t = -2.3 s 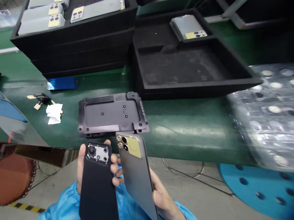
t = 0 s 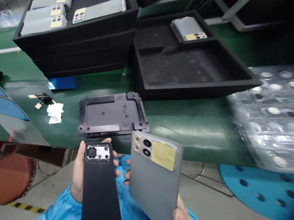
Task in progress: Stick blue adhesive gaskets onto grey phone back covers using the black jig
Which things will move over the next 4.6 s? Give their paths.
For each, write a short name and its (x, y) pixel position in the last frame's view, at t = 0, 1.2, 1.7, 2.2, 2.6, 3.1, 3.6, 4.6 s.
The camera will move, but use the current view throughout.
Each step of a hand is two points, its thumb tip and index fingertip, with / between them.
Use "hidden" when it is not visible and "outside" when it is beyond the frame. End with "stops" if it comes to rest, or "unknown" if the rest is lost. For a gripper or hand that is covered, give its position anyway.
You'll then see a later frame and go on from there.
stack of phone back covers: (100, 182) (95, 182) (94, 183) (95, 183) (103, 184) (105, 179) (100, 174) (97, 182)
bunch of grey phone back covers: (155, 176) (141, 173) (138, 173) (138, 173) (137, 173) (127, 164) (112, 173) (142, 174)
left hand: (87, 140)/(109, 140) (93, 139)/(112, 146) (95, 142)/(115, 150) (96, 141)/(116, 148) (92, 145)/(115, 146) (94, 156)/(102, 139) (89, 153)/(98, 136) (96, 138)/(110, 141)
right hand: (171, 214)/(132, 166) (160, 204)/(126, 160) (159, 205)/(125, 158) (156, 204)/(123, 161) (154, 202)/(128, 159) (125, 191)/(126, 156) (111, 199)/(112, 162) (160, 207)/(131, 163)

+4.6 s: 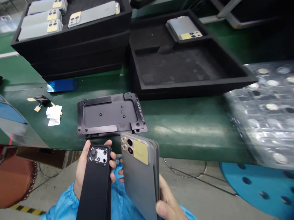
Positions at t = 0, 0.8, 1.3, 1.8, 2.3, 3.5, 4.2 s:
stack of phone back covers: (96, 183) (95, 184) (94, 184) (96, 184) (93, 185) (102, 186) (101, 181)
bunch of grey phone back covers: (141, 175) (136, 175) (134, 175) (133, 174) hidden (129, 172) (115, 178)
left hand: (94, 140)/(108, 142) (93, 143)/(108, 148) (94, 142)/(108, 147) (95, 141)/(108, 146) (92, 145)/(109, 154) (86, 146)/(99, 145) (89, 147)/(90, 140)
right hand: (158, 207)/(130, 164) (150, 203)/(127, 161) (150, 201)/(127, 160) (148, 197)/(126, 159) unknown

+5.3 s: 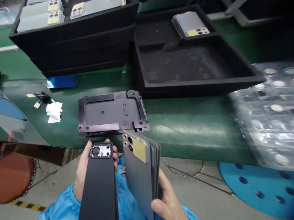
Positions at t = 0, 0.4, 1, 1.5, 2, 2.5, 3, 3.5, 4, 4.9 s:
stack of phone back covers: (100, 182) (98, 182) (94, 183) (94, 185) (96, 184) (96, 183) (101, 183) (108, 182) (108, 182) (103, 184)
bunch of grey phone back covers: (141, 173) (138, 173) (136, 173) (134, 173) (133, 173) (132, 172) (132, 172) (132, 171) (131, 171) (134, 171)
left hand: (92, 142)/(107, 141) (93, 142)/(108, 142) (98, 143)/(110, 147) (96, 142)/(109, 153) (98, 141)/(110, 154) (100, 140)/(111, 148) (100, 141)/(115, 148) (100, 149)/(104, 141) (98, 148)/(104, 141) (90, 142)/(111, 144)
right hand: (155, 204)/(134, 163) (150, 201)/(133, 158) (147, 199)/(132, 158) (146, 199)/(129, 159) (145, 197)/(128, 158) (142, 195)/(127, 157) (145, 196)/(128, 157) (140, 193)/(127, 156) (140, 195)/(129, 157) (143, 195)/(130, 157)

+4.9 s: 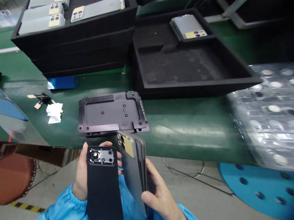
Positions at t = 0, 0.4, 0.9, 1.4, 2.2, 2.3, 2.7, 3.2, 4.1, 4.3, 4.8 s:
stack of phone back covers: (103, 184) (104, 182) (107, 182) (98, 176) (102, 182) (101, 185) (97, 185) (98, 181) stops
bunch of grey phone back covers: (133, 171) (132, 170) (131, 169) (112, 170) (156, 170) (180, 149) (181, 134) (168, 122) stops
left hand: (90, 142)/(110, 145) (90, 142)/(110, 142) (92, 147)/(108, 142) (99, 154)/(98, 139) (89, 140)/(104, 139) (91, 140)/(106, 142) (93, 141)/(107, 146) (95, 141)/(109, 144) (97, 140)/(108, 143) (98, 140)/(108, 142) (96, 140)/(106, 145)
right hand: (142, 195)/(130, 157) (140, 194)/(129, 156) (138, 194)/(126, 157) (112, 191)/(113, 160) (154, 189)/(152, 157) (166, 167)/(178, 146) (169, 140)/(183, 130) (160, 129)/(172, 119) (162, 131)/(169, 126) (149, 147)/(147, 142) (124, 175)/(116, 179)

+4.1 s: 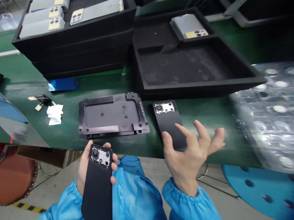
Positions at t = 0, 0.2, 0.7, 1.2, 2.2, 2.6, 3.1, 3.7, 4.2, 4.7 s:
stack of phone back covers: (98, 183) (99, 183) (97, 184) (102, 176) (101, 185) (95, 185) stops
left hand: (97, 142)/(108, 145) (98, 141)/(107, 144) (96, 142)/(106, 147) (96, 155)/(99, 141) (88, 141)/(103, 140) (92, 140)/(103, 143) (95, 143)/(103, 146) stops
right hand: (162, 133)/(170, 127) (149, 149)/(147, 144) (124, 177)/(115, 181) (106, 196)/(111, 169) (133, 211)/(120, 167) outside/(118, 171) (133, 218)/(118, 169) (131, 211)/(119, 166) (131, 209)/(118, 166) (129, 207)/(117, 166)

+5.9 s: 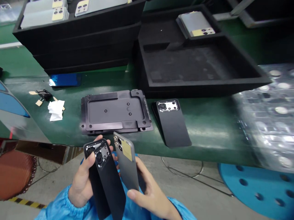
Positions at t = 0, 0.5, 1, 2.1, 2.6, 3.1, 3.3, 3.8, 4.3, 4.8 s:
stack of phone back covers: (105, 180) (104, 176) (102, 169) (97, 182) (98, 182) (98, 182) (98, 182) (99, 182) (101, 182) (105, 181)
bunch of grey phone back covers: (127, 163) (124, 164) (118, 170) (130, 169) (130, 169) (130, 168) stops
left hand: (96, 151)/(100, 134) (97, 152)/(99, 133) (86, 147)/(97, 135) (97, 138)/(107, 142) (99, 139)/(108, 145) (101, 139)/(109, 145) (101, 139)/(110, 145) (100, 139)/(109, 144) (96, 138)/(109, 143) (94, 139)/(111, 142)
right hand: (128, 192)/(118, 158) (123, 192)/(115, 160) (116, 203)/(112, 162) (132, 206)/(123, 159) (130, 203)/(122, 158) (130, 203)/(122, 158) (130, 201)/(121, 157) (128, 201)/(121, 157) (130, 201)/(120, 158) (131, 199)/(123, 156)

